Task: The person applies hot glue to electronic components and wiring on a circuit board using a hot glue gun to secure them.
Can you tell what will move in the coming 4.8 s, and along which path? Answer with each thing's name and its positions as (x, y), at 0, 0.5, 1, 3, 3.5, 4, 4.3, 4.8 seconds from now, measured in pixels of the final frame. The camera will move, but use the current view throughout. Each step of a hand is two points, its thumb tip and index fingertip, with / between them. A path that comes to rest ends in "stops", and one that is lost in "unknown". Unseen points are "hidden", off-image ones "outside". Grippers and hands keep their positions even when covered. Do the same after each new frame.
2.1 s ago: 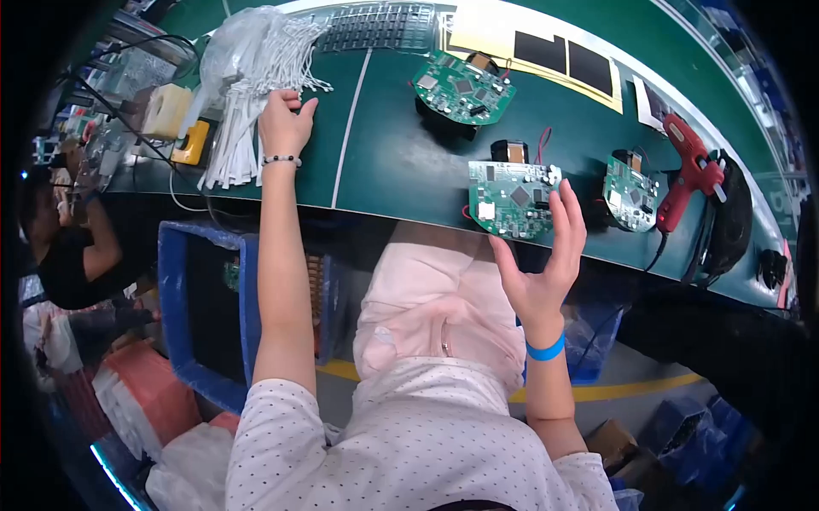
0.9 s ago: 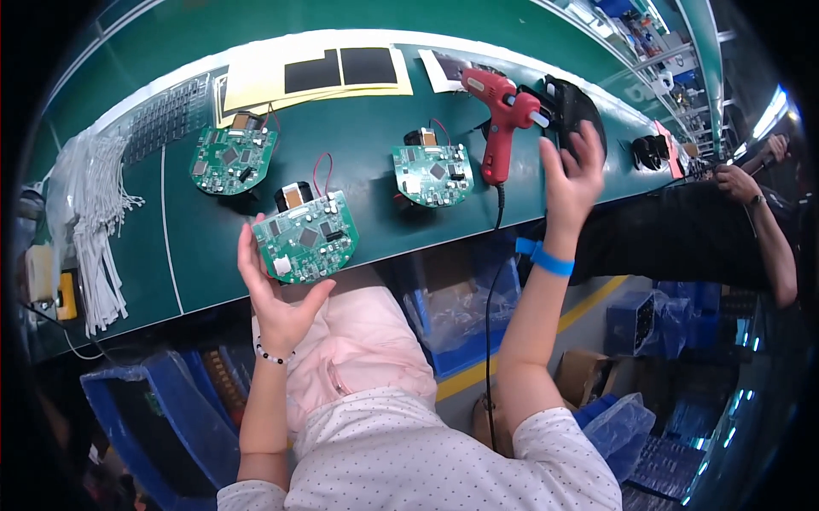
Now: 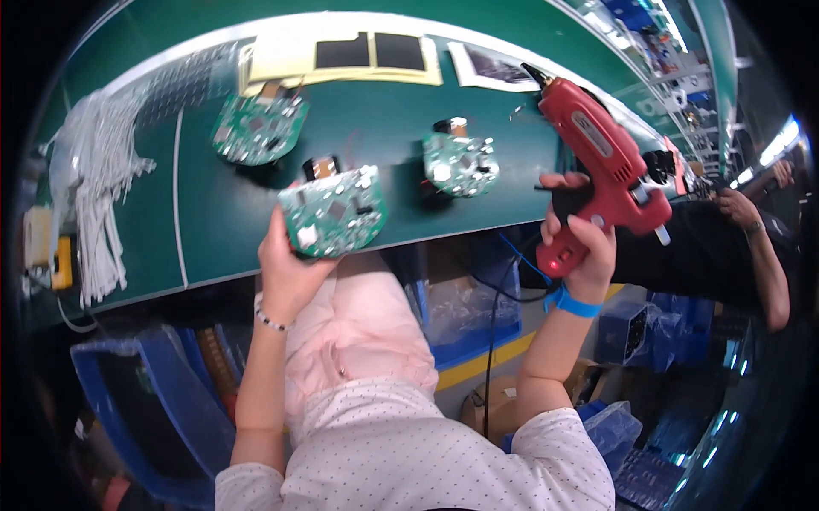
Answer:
green circuit board assembly: (333, 210) (348, 200) (358, 201) stops
red hot glue gun: (604, 166) (445, 272) (419, 276) (406, 283) stops
left hand: (344, 247)/(300, 184) (358, 242)/(308, 176) (369, 238)/(312, 183) (372, 233)/(317, 188) stops
right hand: (576, 222)/(567, 172) (474, 348)/(453, 293) (479, 340)/(450, 281) (470, 358)/(461, 293) (470, 358)/(456, 295) (474, 360)/(456, 290) (475, 361)/(459, 290) (480, 365)/(464, 293)

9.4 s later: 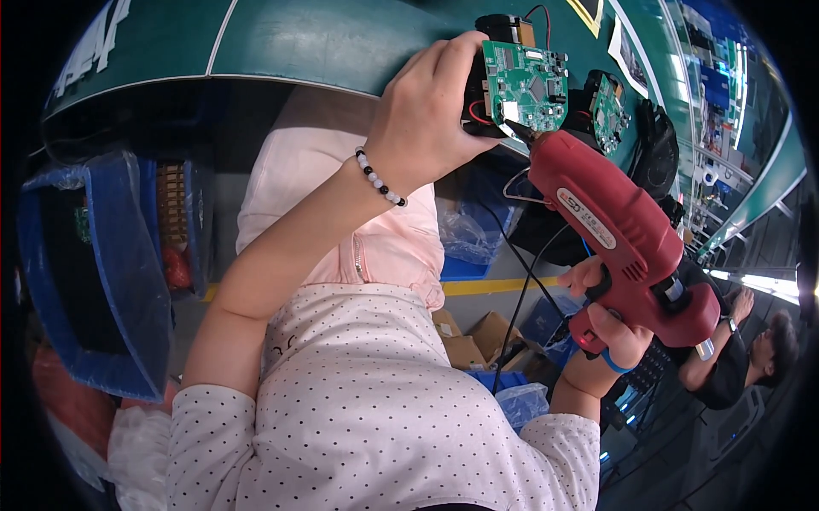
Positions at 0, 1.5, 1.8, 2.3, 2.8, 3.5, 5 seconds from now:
green circuit board assembly: (523, 86) (524, 85) (517, 85) (518, 86) (514, 86) (556, 59) (581, 30)
green circuit board assembly: hidden hidden hidden outside outside outside (447, 43)
red hot glue gun: (619, 233) (617, 223) (611, 220) (592, 218) (621, 217) (587, 267) (616, 241)
left hand: (495, 125)/(490, 41) (499, 125)/(489, 42) (493, 125)/(483, 42) (486, 127)/(475, 41) (483, 124)/(472, 39) (527, 93)/(516, 21) (449, 101)/outside
right hand: (595, 324)/(612, 246) (596, 314)/(603, 243) (592, 309)/(593, 246) (576, 292)/(568, 236) (594, 294)/(583, 241) (565, 324)/(553, 289) (593, 312)/(580, 267)

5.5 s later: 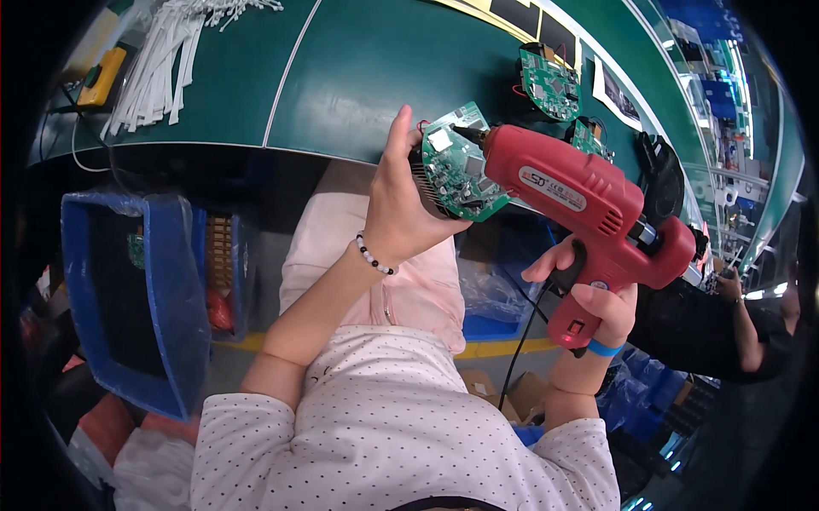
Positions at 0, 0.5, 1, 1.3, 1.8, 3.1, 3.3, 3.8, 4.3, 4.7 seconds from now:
red hot glue gun: (584, 215) (572, 203) (567, 201) (568, 201) (571, 201) (574, 195) (575, 196) (577, 194) stops
right hand: (583, 299)/(567, 231) (574, 295)/(562, 216) (569, 294)/(557, 221) (571, 294)/(559, 221) (575, 292)/(563, 219) (577, 290)/(570, 215) (579, 291)/(571, 215) (581, 290)/(572, 211) (583, 284)/(575, 209) (583, 282)/(577, 206)

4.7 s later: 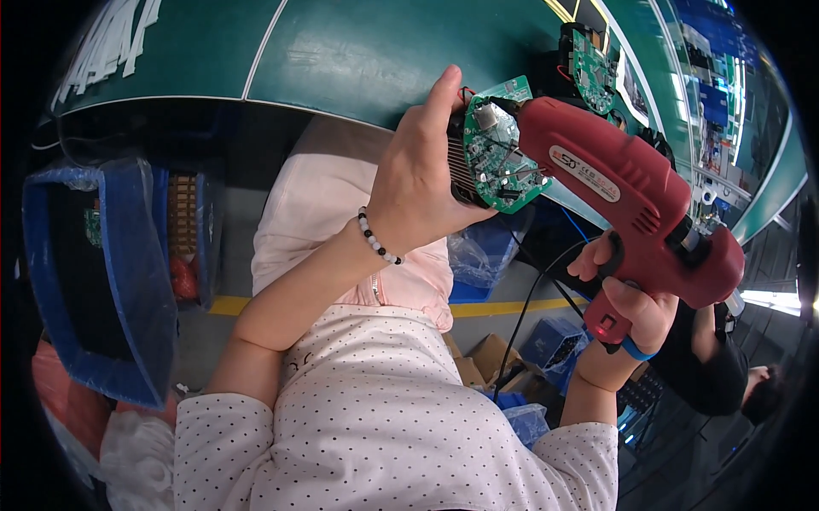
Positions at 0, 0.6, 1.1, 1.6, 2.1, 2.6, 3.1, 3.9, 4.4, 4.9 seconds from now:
left hand: (504, 194)/(453, 67) (492, 198)/(451, 68) (497, 198)/(452, 68) (497, 193)/(452, 66) (499, 194)/(453, 66) (500, 195)/(454, 67) (506, 190)/(456, 66) (497, 198)/(443, 69) (499, 204)/(439, 73) (492, 206)/(439, 77)

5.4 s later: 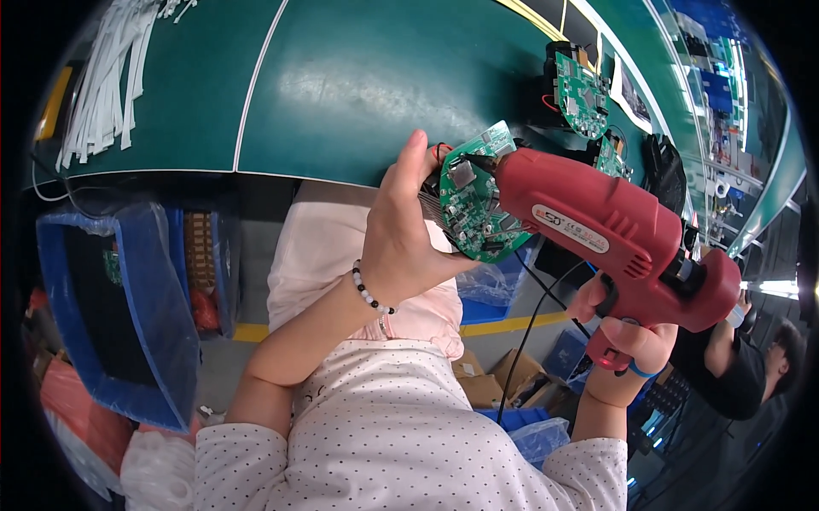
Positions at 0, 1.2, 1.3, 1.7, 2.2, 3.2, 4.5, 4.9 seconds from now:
green circuit board assembly: (481, 197) (485, 195) (483, 195) (485, 195) (480, 194) (444, 132) (381, 51) (381, 51)
green circuit board assembly: (612, 156) (612, 156) (612, 156) (612, 156) (612, 156) (612, 156) (603, 175) (594, 194)
red hot glue gun: (610, 243) (616, 244) (613, 236) (619, 237) (604, 247) (618, 301) (619, 313) (620, 317)
left hand: (489, 246)/(416, 130) (490, 242)/(421, 126) (489, 241)/(417, 127) (488, 238)/(418, 124) (484, 238)/(414, 127) (446, 182)/(329, 62) (559, 183)/(562, 140) (549, 206)/(544, 164)
right hand: (612, 333)/(609, 252) (616, 332)/(612, 256) (613, 330)/(609, 251) (613, 335)/(611, 250) (601, 333)/(596, 249) (599, 360)/(590, 325) (600, 351)/(598, 328) (605, 357)/(600, 336)

